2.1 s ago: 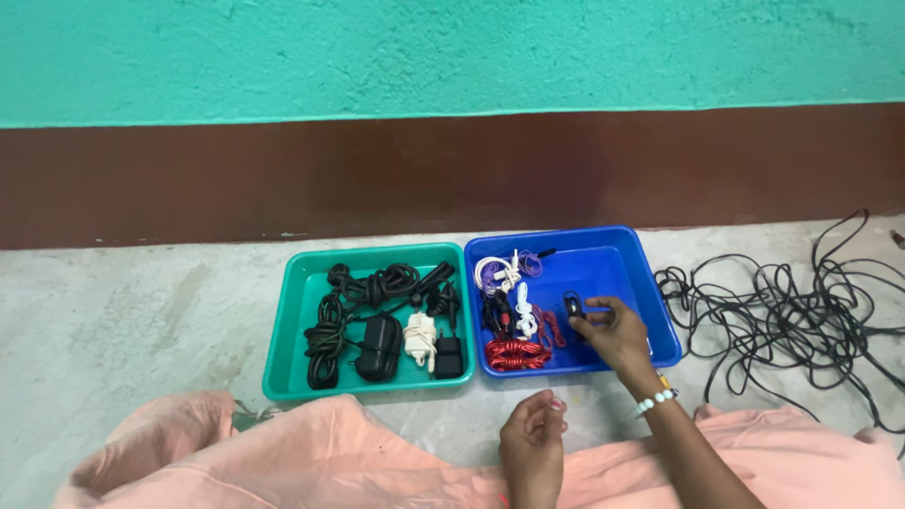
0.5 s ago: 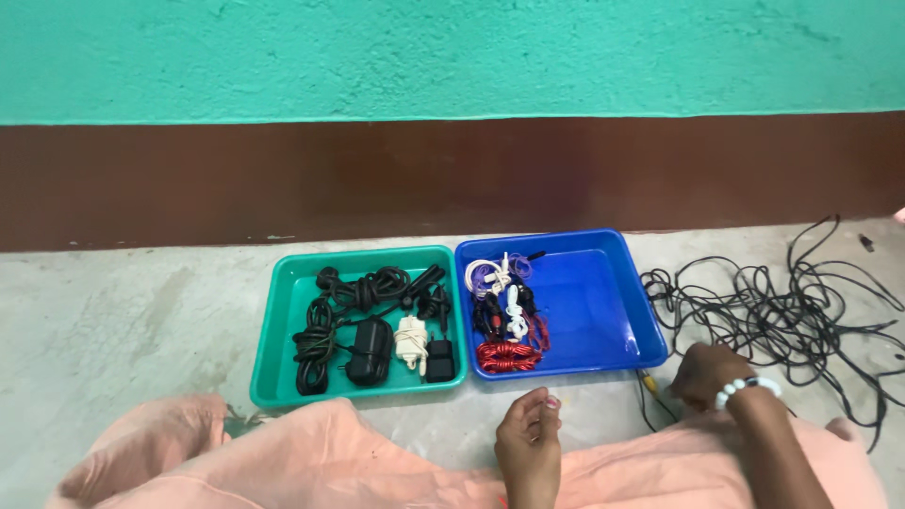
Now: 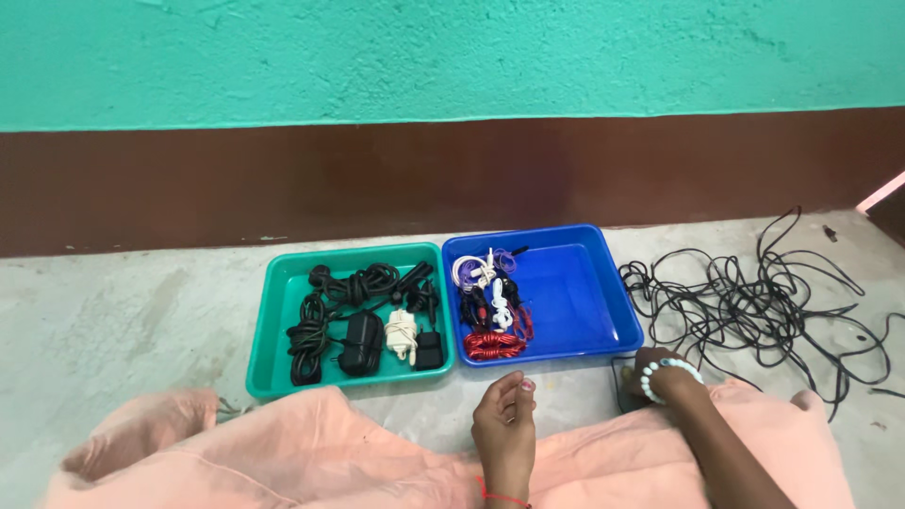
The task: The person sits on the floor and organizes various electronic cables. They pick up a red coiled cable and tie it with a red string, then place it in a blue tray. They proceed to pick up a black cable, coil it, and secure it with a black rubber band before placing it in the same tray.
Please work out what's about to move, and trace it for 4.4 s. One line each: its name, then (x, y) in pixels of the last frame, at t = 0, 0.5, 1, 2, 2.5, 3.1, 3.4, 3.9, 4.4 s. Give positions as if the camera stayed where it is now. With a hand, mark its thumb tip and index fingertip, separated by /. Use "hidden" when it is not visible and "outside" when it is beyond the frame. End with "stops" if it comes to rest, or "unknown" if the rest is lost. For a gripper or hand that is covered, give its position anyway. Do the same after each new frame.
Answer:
black cable with yellow plug: (622, 382) (547, 393) (522, 383) (549, 398) (536, 411) (542, 422) (549, 423) (538, 433) (543, 434)
left hand: (528, 384)/(521, 377) (523, 386)/(528, 379) (357, 408)/(369, 386) (524, 378)/(533, 385) (483, 378)/(465, 365) (507, 392)/(502, 383) (498, 410)/(503, 373) (511, 401)/(508, 394) (511, 384)/(515, 378)
right hand: (631, 378)/(646, 375) (521, 406)/(521, 396) (603, 345)/(598, 353) (533, 428)/(529, 415) (489, 459)/(479, 432) (549, 471)/(557, 453) (540, 459)/(565, 449) (543, 408)/(515, 373) (538, 399)/(531, 421)

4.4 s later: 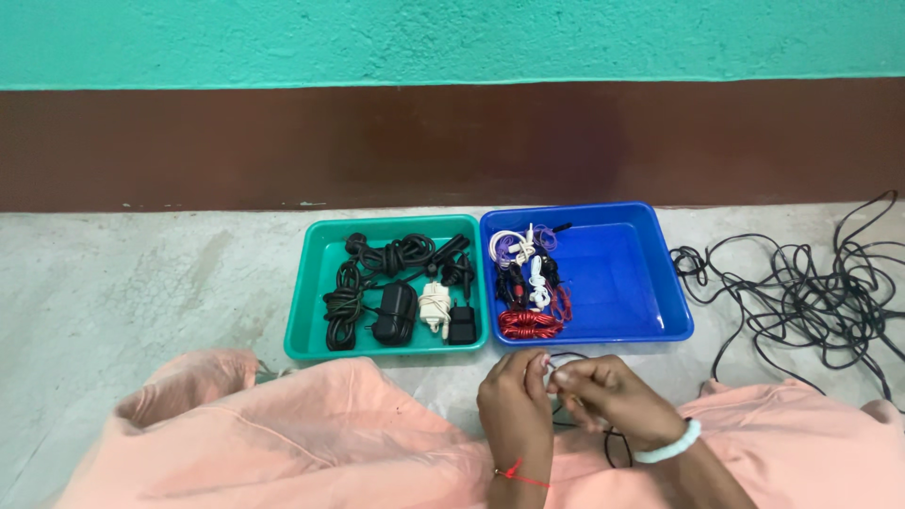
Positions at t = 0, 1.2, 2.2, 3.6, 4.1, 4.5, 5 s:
black cable with yellow plug: (566, 403) (568, 403) (565, 402) (556, 379) (566, 386) (567, 363) (558, 358)
left hand: (538, 357)/(542, 352) (544, 360)/(541, 354) (543, 352)/(540, 345) (535, 360)/(538, 347) (529, 350)/(531, 346) (550, 364)/(555, 361) (566, 380)/(557, 382)
right hand: (565, 374)/(556, 395) (567, 363)/(547, 354) (601, 377)/(552, 373) (571, 370)/(540, 362) (598, 383)/(549, 369) (593, 342)/(555, 322) (556, 346)/(544, 342)

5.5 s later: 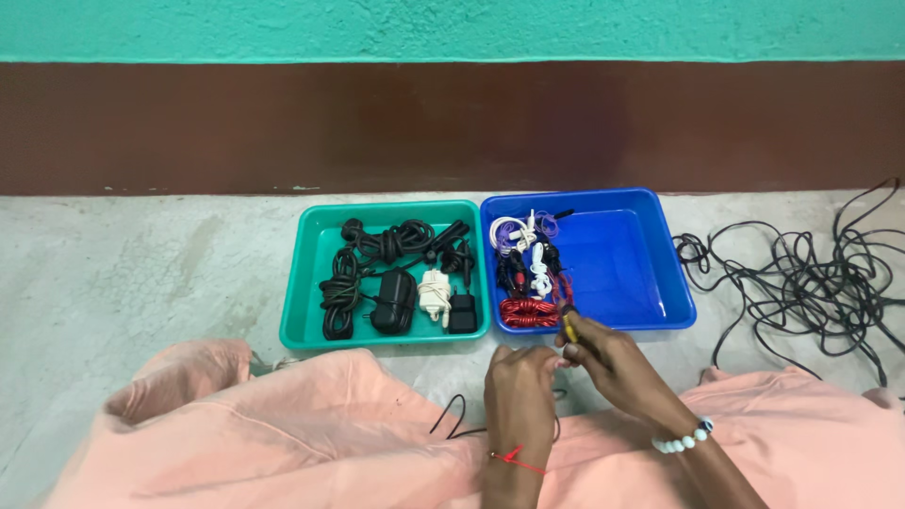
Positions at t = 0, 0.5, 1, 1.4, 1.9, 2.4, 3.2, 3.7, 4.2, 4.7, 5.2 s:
black cable with yellow plug: (566, 346) (561, 357) (583, 388) (590, 394) (579, 357) (589, 344) (561, 352) (575, 360) (577, 388) (577, 379) (611, 329)
left hand: (555, 358)/(557, 359) (551, 349)/(550, 345) (577, 360)/(566, 358) (569, 359)/(571, 361) (557, 356)/(562, 348) (581, 382)/(581, 389) (567, 379)/(571, 383) (562, 365)/(565, 355) (556, 355)/(567, 347) (557, 343)/(566, 338) (582, 390)/(589, 387)
right hand: (568, 347)/(559, 318) (572, 360)/(542, 347) (602, 375)/(567, 375) (617, 386)/(571, 383) (603, 348)/(566, 333) (586, 336)/(572, 325) (570, 368)/(550, 341) (583, 373)/(563, 377) (599, 383)/(563, 380) (610, 371)/(568, 362) (635, 318)/(605, 302)

